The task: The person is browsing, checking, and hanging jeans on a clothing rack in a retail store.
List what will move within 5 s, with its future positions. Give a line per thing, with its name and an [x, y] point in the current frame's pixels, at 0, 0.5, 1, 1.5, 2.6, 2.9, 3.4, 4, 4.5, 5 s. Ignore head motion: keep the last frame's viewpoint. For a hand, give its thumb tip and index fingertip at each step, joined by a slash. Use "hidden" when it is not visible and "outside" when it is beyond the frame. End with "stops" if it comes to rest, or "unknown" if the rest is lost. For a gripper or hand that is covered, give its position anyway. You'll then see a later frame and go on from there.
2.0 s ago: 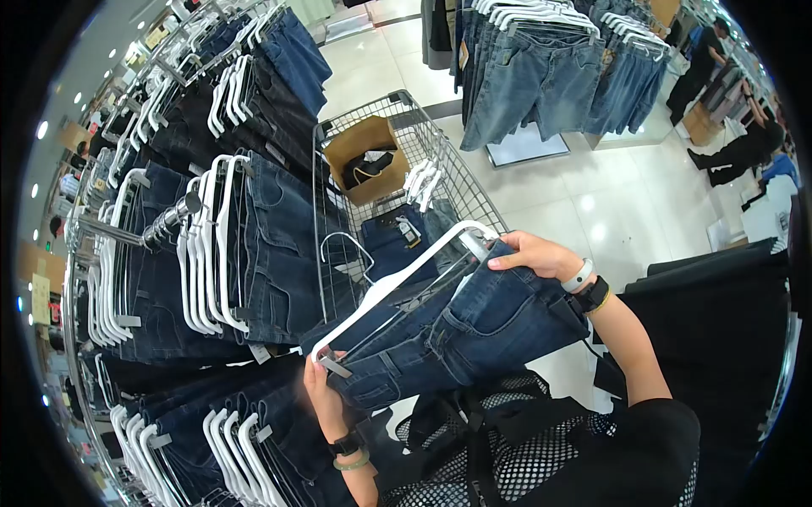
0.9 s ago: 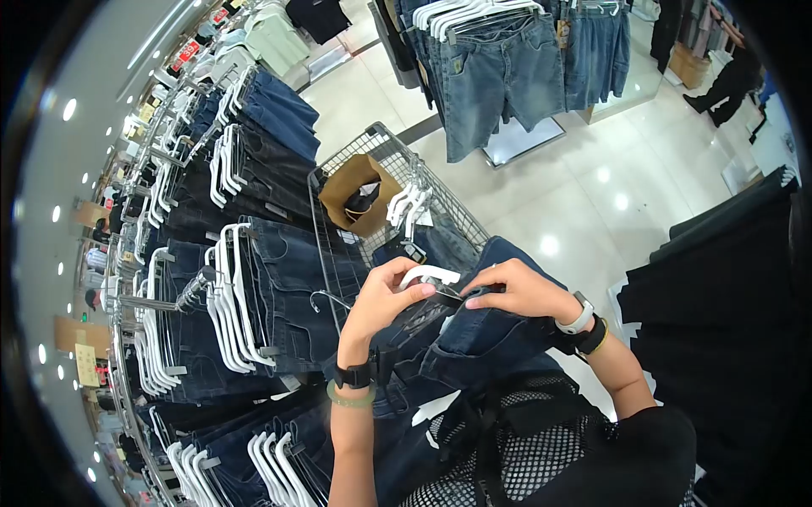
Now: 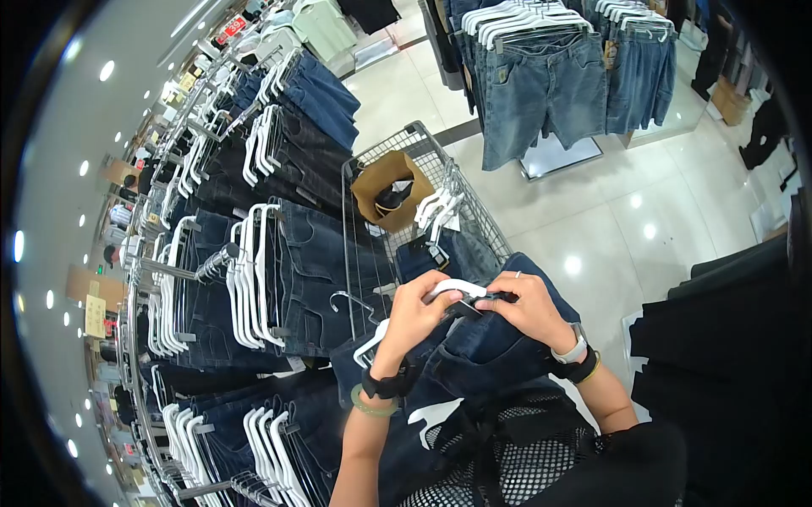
dark navy denim shorts: [476, 349] [460, 373] [475, 376] [398, 350] [335, 318] [322, 292] [317, 289] [307, 279] [307, 288] [320, 281]
white clip hanger: [400, 319] [386, 349] [415, 346] [303, 297] [285, 282] [262, 271] [261, 274] [252, 276] [250, 276] [254, 265]
metal shopping cart: [419, 228] [419, 228] [419, 228] [419, 228] [414, 256] [409, 245] [406, 240] [405, 237] [403, 239] [409, 227]
left hand: [457, 292]/[453, 287] [467, 321]/[456, 303] [391, 360]/[385, 338] [279, 343]/[273, 351] [282, 309]/[279, 323] [268, 302]/[266, 316] [268, 304]/[269, 319] [257, 304]/[257, 314] [260, 319]/[251, 314] [275, 316]/[263, 306]
right hand: [480, 308]/[484, 299] [478, 331]/[479, 310] [499, 345]/[494, 326] [547, 347]/[543, 311] [547, 348]/[565, 323] [554, 328]/[570, 302] [551, 321]/[568, 295] [554, 326]/[571, 298] [550, 326]/[566, 300] [542, 317]/[557, 290]

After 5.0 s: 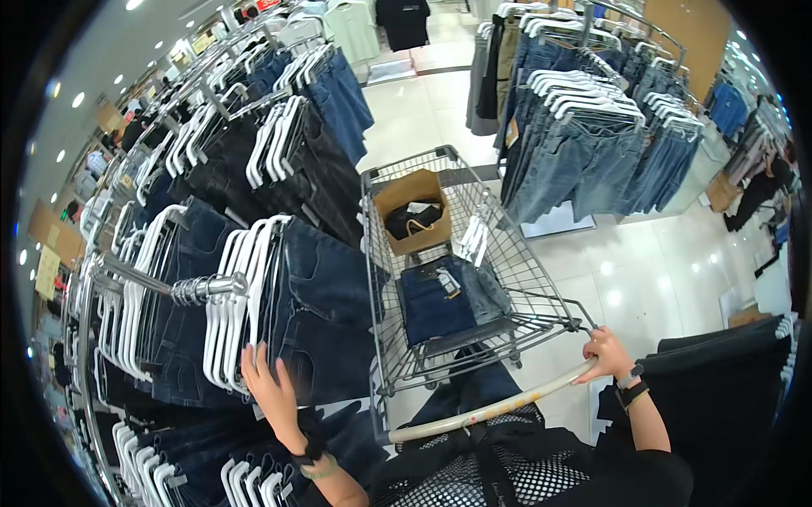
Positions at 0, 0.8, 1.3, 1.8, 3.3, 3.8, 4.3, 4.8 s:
metal shopping cart: [450, 276] [464, 294] [486, 306] [490, 352] [482, 360] [483, 363] [494, 364] [489, 367]
black shorts on a white hanger: [717, 399] [717, 399] [717, 399] [717, 399] [707, 395] [708, 392] [700, 394] [699, 406]
left hand: [276, 363]/[261, 347] [413, 414]/[406, 424] [411, 424]/[405, 428] [402, 456]/[396, 457] [402, 487]/[395, 484] [421, 494]/[412, 492] [430, 496]/[422, 494] [430, 495]/[421, 493]
right hand: [575, 384]/[591, 359] [573, 388]/[591, 365] [580, 398]/[598, 373] [568, 451]/[590, 427] [697, 453]/[708, 453] [671, 453]/[677, 446] [726, 451]/[730, 446] [714, 456]/[721, 458]

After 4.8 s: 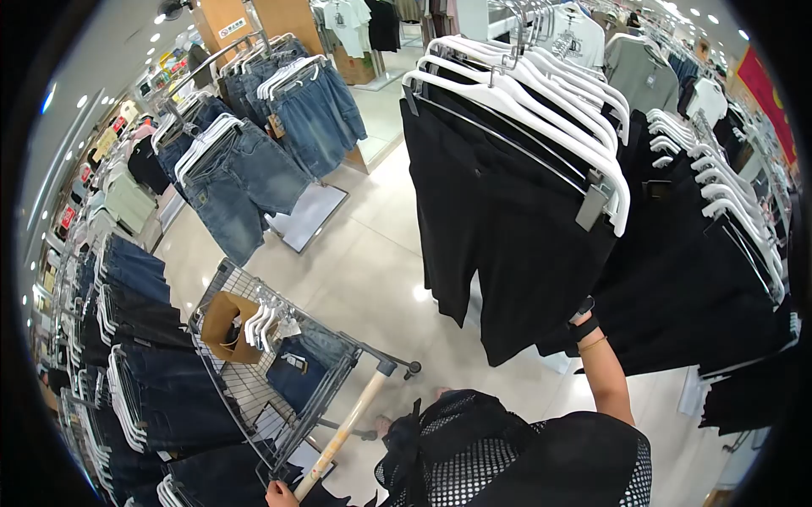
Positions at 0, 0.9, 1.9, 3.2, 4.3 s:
black shorts on a white hanger: [505, 228] [501, 220] [473, 211] [511, 236] [511, 236]
blue denim shorts with tags: [293, 375] [293, 375] [293, 375] [302, 387] [233, 406]
left hand: [278, 481]/[279, 485] [315, 446]/[315, 453] [327, 455]/[328, 461] [300, 384]/[295, 379] [276, 446]/[278, 438]
right hand: [591, 241]/[609, 230] [552, 275]/[562, 251] [434, 315]/[435, 317] [361, 339]/[356, 338] [292, 429]/[264, 404]

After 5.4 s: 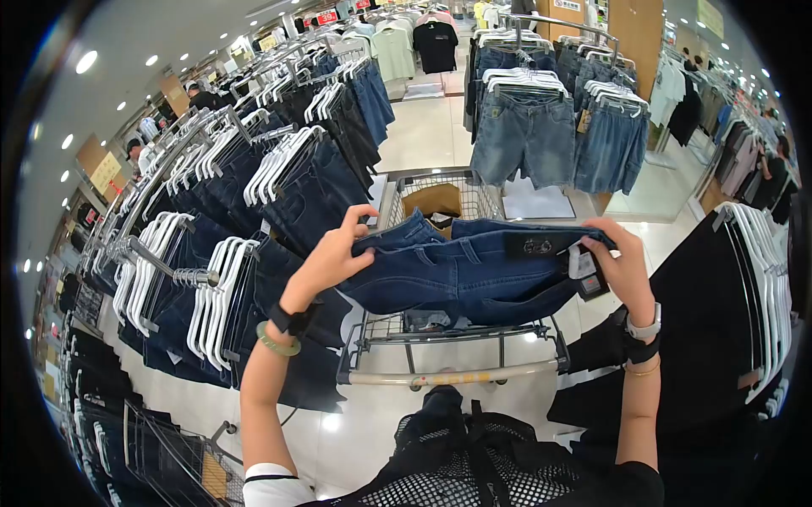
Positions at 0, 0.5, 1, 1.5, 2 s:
blue denim shorts with tags: [469, 269] [453, 308] [457, 367] [453, 378] [446, 377]
left hand: [370, 257]/[374, 220] [354, 308]/[344, 298] [365, 453]/[365, 445] [370, 463]/[371, 455] [366, 455]/[367, 447]
right hand: [588, 244]/[585, 228] [585, 264]/[575, 252] [569, 425]/[561, 415] [465, 409]/[459, 393] [463, 397]/[463, 393]

